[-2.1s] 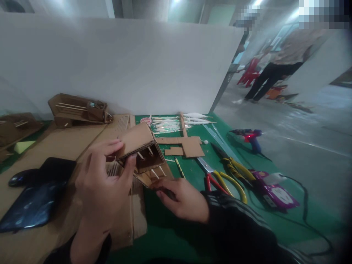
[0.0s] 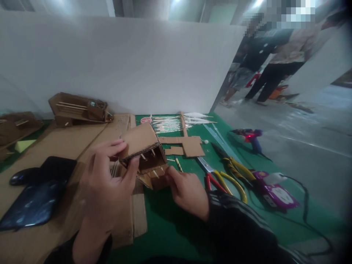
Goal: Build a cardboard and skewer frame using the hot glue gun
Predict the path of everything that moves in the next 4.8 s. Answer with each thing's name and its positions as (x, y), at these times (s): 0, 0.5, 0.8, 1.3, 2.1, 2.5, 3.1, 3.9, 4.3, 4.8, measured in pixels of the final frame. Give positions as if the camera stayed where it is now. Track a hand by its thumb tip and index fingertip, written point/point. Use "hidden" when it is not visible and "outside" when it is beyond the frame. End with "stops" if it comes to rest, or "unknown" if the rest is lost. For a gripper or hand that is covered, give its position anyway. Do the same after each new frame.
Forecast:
right hand: (169, 177)/(168, 180) (163, 187)/(155, 179) (161, 188)/(154, 178) (162, 189)/(160, 189) (166, 184)/(161, 183) (166, 185)/(157, 174) (166, 183)/(165, 184) (167, 185)/(167, 182) (163, 189)/(163, 183) (161, 191)/(163, 188)

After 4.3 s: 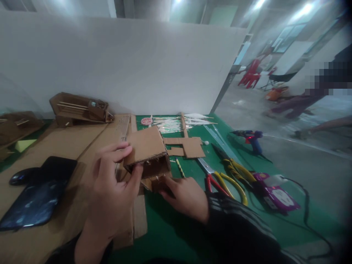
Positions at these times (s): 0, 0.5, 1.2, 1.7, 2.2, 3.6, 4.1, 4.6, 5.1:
right hand: (163, 190)/(163, 184) (162, 192)/(163, 189) (165, 196)/(162, 185) (163, 199)/(161, 193) (163, 197)/(159, 187) (163, 196)/(161, 188) (162, 197)/(164, 192) (168, 189)/(176, 190) (183, 173)/(189, 174)

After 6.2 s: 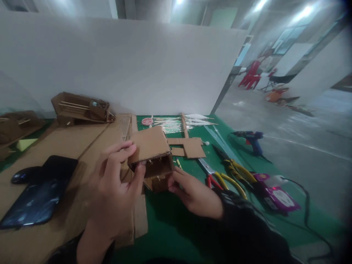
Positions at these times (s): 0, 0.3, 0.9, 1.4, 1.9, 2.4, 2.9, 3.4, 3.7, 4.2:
open cardboard box with skewer pegs and flap: (151, 155) (151, 156) (159, 152) (170, 157) stops
left hand: (138, 161)/(137, 150) (138, 162)/(135, 150) (152, 166)/(148, 146) (159, 176)/(162, 158) (180, 204)/(181, 188) (169, 200)/(174, 200) (171, 209)/(182, 212) (179, 211)/(185, 212) (176, 210)/(183, 213) (163, 207)/(173, 208)
right hand: (171, 187)/(171, 190) (171, 185)/(171, 189) (192, 193)/(193, 195) (202, 180)/(192, 187) (203, 191)/(182, 198) (199, 195)/(177, 200) (215, 192)/(175, 194) (220, 182)/(182, 185) (220, 182)/(183, 186) (182, 205)/(172, 213)

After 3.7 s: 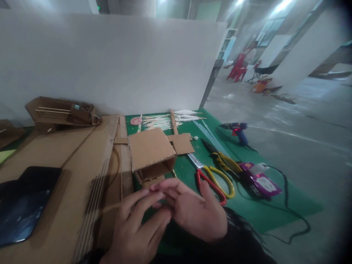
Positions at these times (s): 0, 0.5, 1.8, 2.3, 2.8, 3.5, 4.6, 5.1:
left hand: (161, 209)/(168, 211) (149, 207)/(158, 207) (146, 202)/(152, 201) unknown
right hand: (201, 177)/(165, 185) (165, 203)/(157, 213) (163, 209)/(147, 208) (165, 195)/(155, 203) (167, 198)/(167, 210) (166, 201)/(165, 211) (165, 185)/(163, 187) (159, 191)/(154, 189)

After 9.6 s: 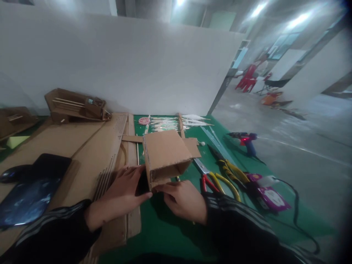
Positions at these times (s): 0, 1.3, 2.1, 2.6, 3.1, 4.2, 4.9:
right hand: (166, 193)/(153, 189) (168, 189)/(155, 185) (168, 191)/(155, 188) (167, 191)/(154, 186) (168, 190)/(158, 186) (169, 189)/(160, 186) (167, 193)/(158, 188)

